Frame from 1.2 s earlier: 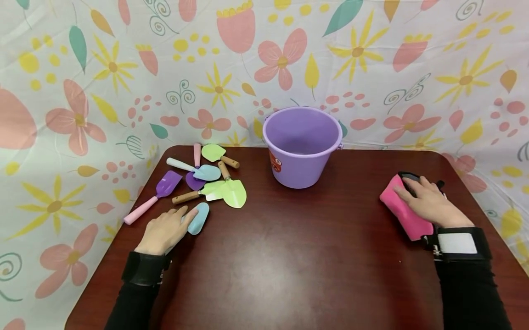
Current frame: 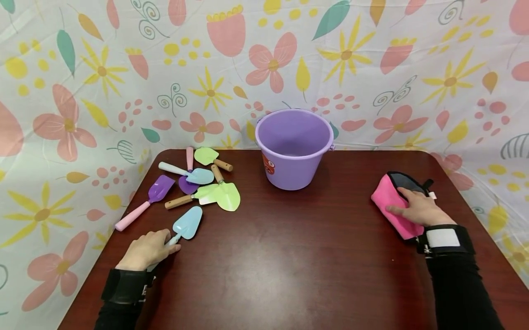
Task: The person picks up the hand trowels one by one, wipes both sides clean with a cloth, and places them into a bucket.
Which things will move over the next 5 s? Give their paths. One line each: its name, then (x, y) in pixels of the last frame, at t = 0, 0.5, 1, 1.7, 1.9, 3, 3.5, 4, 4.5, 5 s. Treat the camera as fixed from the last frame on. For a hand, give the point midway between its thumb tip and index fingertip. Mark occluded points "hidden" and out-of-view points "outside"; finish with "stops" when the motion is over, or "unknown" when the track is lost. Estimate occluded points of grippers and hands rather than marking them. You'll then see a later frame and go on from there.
light blue hand trowel with wide blade: (176, 237) (179, 233) (189, 230) (207, 220) (211, 219) (273, 200) (275, 184) (275, 183) (275, 182) (276, 179)
pink and grey cloth: (407, 208) (402, 210) (401, 212) (392, 201) (389, 198) (337, 178) (305, 176) (294, 172) (299, 175) (302, 170)
left hand: (181, 248) (184, 242) (193, 237) (211, 227) (215, 225) (274, 208) (288, 189) (279, 191) (286, 187) (288, 185)
right hand: (402, 198) (401, 202) (400, 202) (394, 188) (391, 185) (336, 162) (308, 166) (301, 176) (303, 172) (308, 168)

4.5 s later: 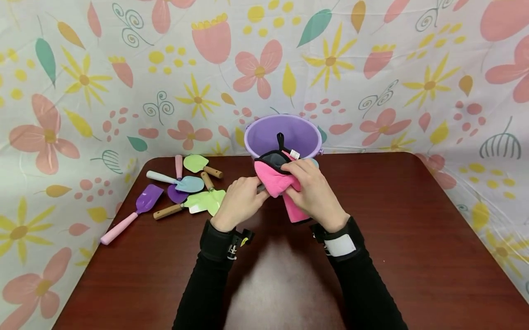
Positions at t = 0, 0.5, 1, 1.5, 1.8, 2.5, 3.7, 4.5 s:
light blue hand trowel with wide blade: (263, 188) (265, 185) (272, 182) (271, 179) (265, 184) (263, 185) (276, 179) (283, 182)
pink and grey cloth: (283, 182) (288, 178) (309, 167) (313, 169) (290, 181) (285, 182) (311, 169) (279, 177)
right hand: (292, 176) (297, 172) (322, 161) (325, 162) (304, 175) (292, 174) (324, 159) (290, 173)

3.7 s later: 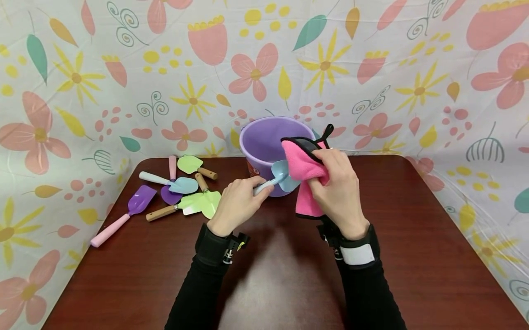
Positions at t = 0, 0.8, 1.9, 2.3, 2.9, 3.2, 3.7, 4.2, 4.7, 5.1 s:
light blue hand trowel with wide blade: (272, 182) (279, 184) (281, 184) (274, 173) (279, 175) (282, 182) (280, 184) (281, 187) (281, 189) (283, 194)
pink and grey cloth: (308, 171) (275, 179) (315, 163) (339, 164) (304, 182) (302, 179) (306, 175) (324, 165) (328, 163) (333, 161)
left hand: (279, 189) (274, 197) (287, 194) (283, 180) (288, 182) (290, 187) (287, 192) (287, 193) (289, 194) (289, 199)
right hand: (320, 162) (286, 175) (331, 154) (357, 147) (320, 155) (324, 165) (329, 168) (342, 158) (348, 155) (354, 151)

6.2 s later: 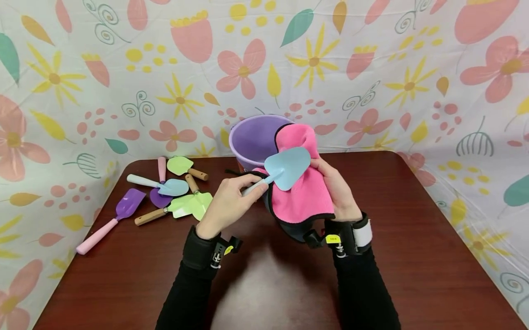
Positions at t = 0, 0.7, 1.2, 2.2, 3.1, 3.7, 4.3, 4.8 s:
light blue hand trowel with wide blade: (268, 180) (271, 187) (268, 187) (255, 176) (273, 186) (268, 187) (258, 183) (246, 176)
pink and grey cloth: (299, 184) (304, 180) (313, 174) (307, 178) (293, 187) (304, 181) (309, 177) (317, 176)
left hand: (275, 187) (278, 195) (275, 193) (262, 182) (281, 191) (276, 193) (265, 187) (253, 181)
right hand: (313, 160) (320, 150) (331, 150) (320, 157) (313, 158) (321, 153) (331, 154) (338, 153)

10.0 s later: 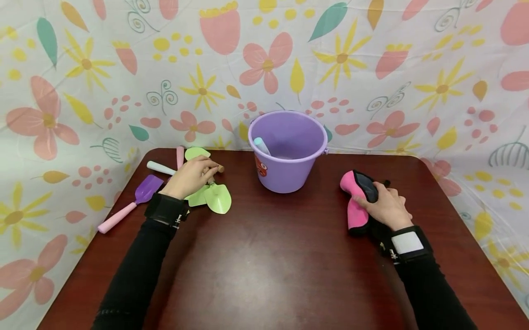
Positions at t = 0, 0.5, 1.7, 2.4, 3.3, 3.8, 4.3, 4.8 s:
pink and grey cloth: (364, 204) (361, 202) (355, 206) (352, 195) (343, 177) (320, 172) (304, 179) (290, 185)
green pointed trowel with wooden handle: (213, 187) (212, 186) (214, 185) (230, 186) (277, 188) (289, 181) (284, 181) hidden
left hand: (226, 170) (216, 180) (224, 178) (236, 187) (270, 202) (279, 195) (278, 191) (271, 189)
right hand: (373, 190) (369, 192) (364, 192) (369, 181) (365, 165) (339, 166) (317, 174) (299, 178)

